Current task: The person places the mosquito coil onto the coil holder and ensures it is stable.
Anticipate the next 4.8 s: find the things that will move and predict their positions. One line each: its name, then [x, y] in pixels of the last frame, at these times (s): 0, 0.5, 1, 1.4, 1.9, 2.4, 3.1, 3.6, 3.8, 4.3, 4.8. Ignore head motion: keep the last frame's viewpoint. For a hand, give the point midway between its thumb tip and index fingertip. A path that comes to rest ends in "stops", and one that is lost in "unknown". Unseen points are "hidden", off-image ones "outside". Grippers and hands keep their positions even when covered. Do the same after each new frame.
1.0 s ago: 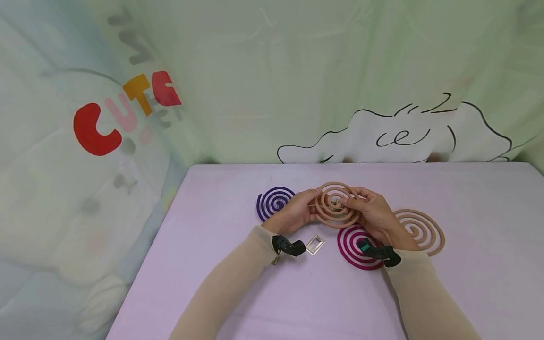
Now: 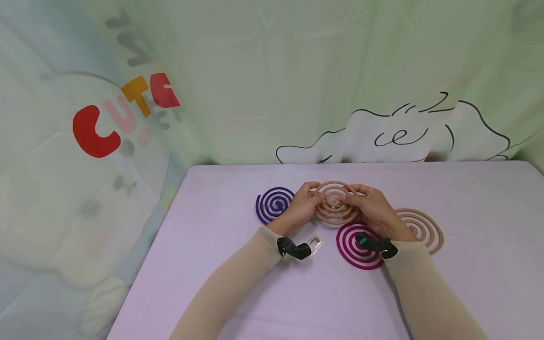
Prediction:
left hand: [336, 190] [335, 192] [335, 192] [334, 193] [335, 193] [335, 191] [334, 191] [334, 181] [334, 179] [326, 174] [301, 170]
right hand: [353, 193] [350, 190] [351, 189] [352, 189] [353, 188] [355, 189] [357, 189] [365, 182] [370, 178] [393, 169] [416, 171]

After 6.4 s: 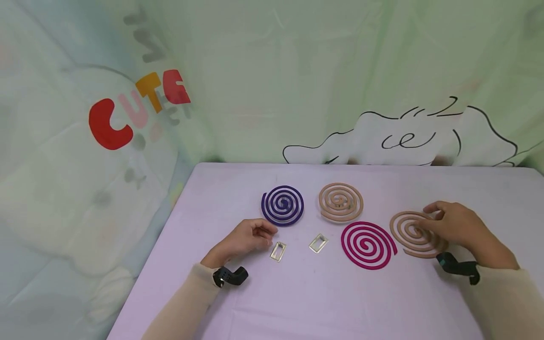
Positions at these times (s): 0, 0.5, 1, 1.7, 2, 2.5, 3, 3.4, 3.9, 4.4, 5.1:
tan mosquito coil: [417, 233] [416, 233] [414, 232] [411, 231] [410, 229] [390, 230] [377, 231] [365, 232] [349, 229] [331, 228] [317, 230]
small metal coil holder: [278, 251] [278, 252] [278, 252] [281, 249] [284, 249] [287, 245] [291, 240] [296, 240] [299, 240] [300, 239] [303, 243]
left hand: [286, 238] [291, 245] [292, 246] [295, 242] [297, 243] [301, 240] [305, 236] [311, 236] [315, 236] [316, 235] [319, 235]

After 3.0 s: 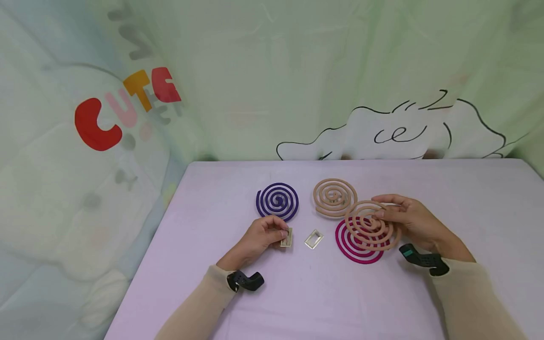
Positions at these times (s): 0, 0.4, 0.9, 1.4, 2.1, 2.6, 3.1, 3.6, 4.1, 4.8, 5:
tan mosquito coil: [371, 226] [361, 227] [345, 225] [327, 225] [314, 227] [308, 228] stops
small metal coil holder: [286, 237] [292, 237] [294, 237] [296, 236] [299, 240] [304, 238] [305, 239] [304, 240] [298, 241] stops
left hand: [300, 233] [307, 233] [310, 233] [311, 232] [314, 231] [315, 231] [315, 230] stops
right hand: [386, 208] [374, 207] [360, 207] [343, 207] [327, 210] [321, 212] [319, 213] stops

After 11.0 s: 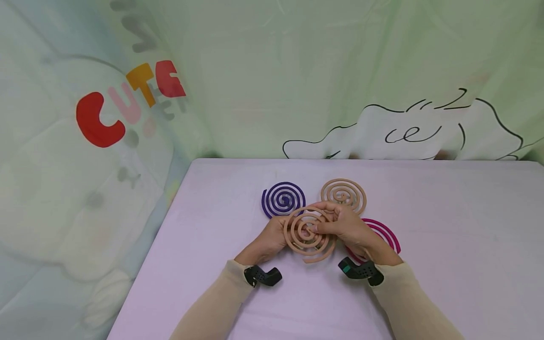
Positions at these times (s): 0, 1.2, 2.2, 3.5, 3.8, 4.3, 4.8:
tan mosquito coil: [309, 232] [309, 232] [293, 236] [289, 241] stops
small metal coil holder: [304, 240] [302, 237] [288, 238] [284, 240] stops
left hand: [320, 230] [313, 225] [297, 234] [286, 228] [288, 229] [290, 228] [288, 223]
right hand: [321, 220] [322, 219] [318, 221] [312, 226] stops

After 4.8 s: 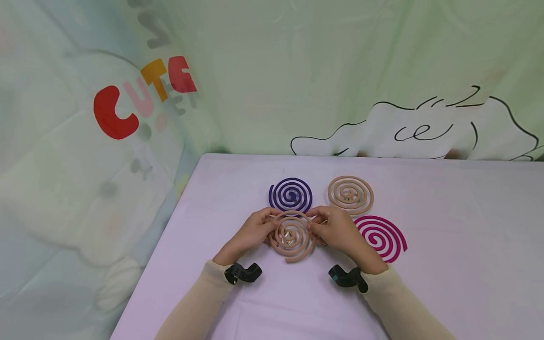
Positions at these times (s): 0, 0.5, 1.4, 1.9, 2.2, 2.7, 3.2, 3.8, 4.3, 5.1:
left hand: [294, 218] [294, 219] [294, 219] [293, 219] [293, 218] [290, 217] [289, 215] [284, 209] [272, 193] [251, 183]
right hand: [319, 222] [320, 224] [320, 224] [322, 220] [323, 217] [323, 215] [323, 213] [330, 204] [341, 188] [398, 185]

